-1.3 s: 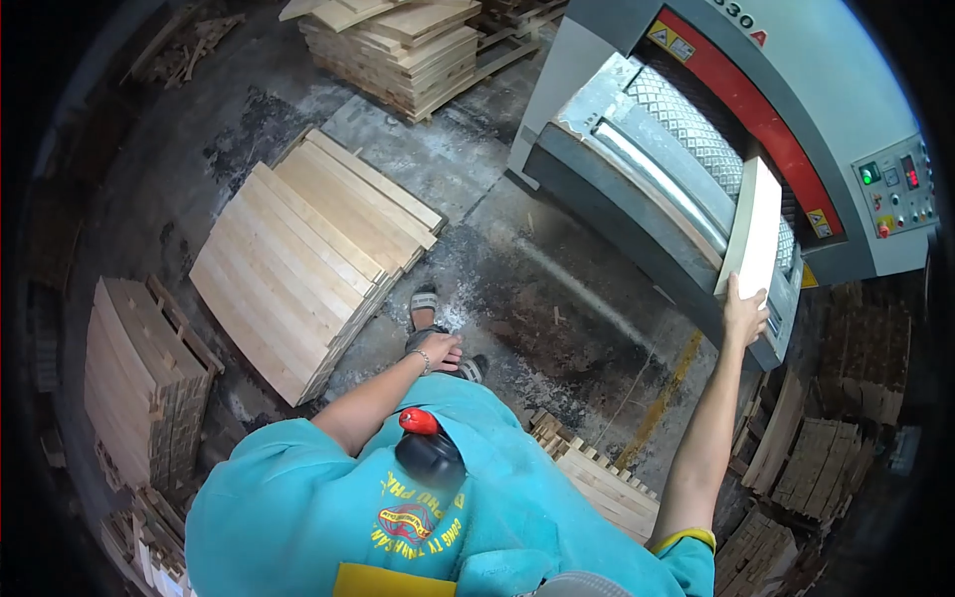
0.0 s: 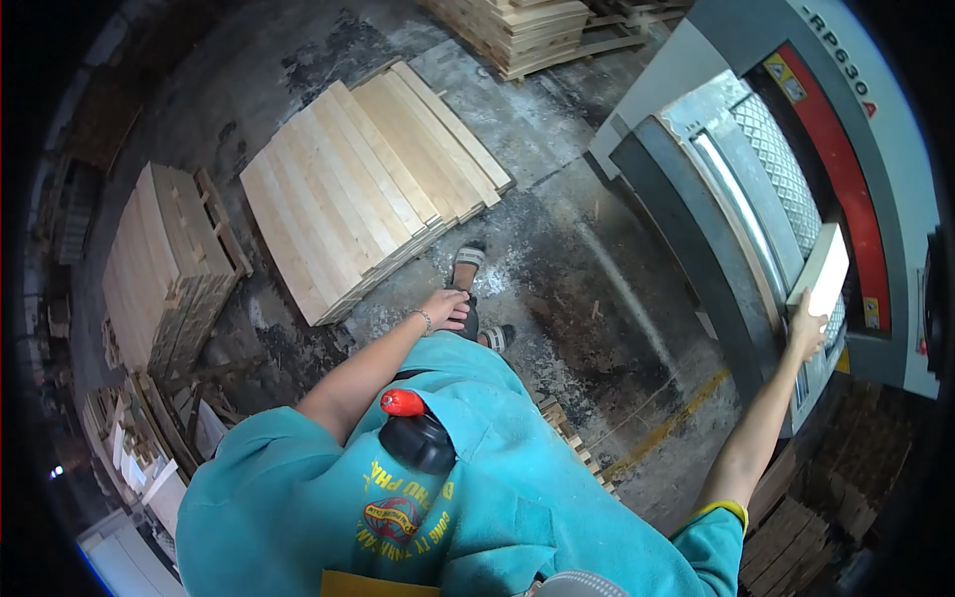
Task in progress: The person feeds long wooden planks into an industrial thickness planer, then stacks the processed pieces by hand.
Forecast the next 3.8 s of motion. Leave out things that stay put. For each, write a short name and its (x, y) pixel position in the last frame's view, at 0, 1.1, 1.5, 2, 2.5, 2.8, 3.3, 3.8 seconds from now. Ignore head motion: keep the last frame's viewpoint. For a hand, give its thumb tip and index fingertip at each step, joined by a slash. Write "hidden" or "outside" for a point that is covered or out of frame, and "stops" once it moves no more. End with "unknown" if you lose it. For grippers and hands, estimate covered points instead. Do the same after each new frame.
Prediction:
bunch of pale wooden planks: (384, 152) (384, 152) (384, 152) (402, 145) (398, 144) (400, 137) (406, 120) (418, 123)
left hand: (466, 293)/(469, 299) (435, 247)/(433, 244) (428, 237)/(426, 235) (426, 235)/(425, 234) (419, 233)/(418, 233) (420, 235)/(419, 234) (421, 233)/(420, 232) (400, 221)/(410, 234)
right hand: (808, 288)/(827, 318) (445, 202)/(457, 204) (417, 213)/(434, 218) (431, 194)/(434, 214) (431, 205)/(432, 216) (429, 204)/(429, 215) (438, 187)/(428, 194) (451, 207)/(439, 210)

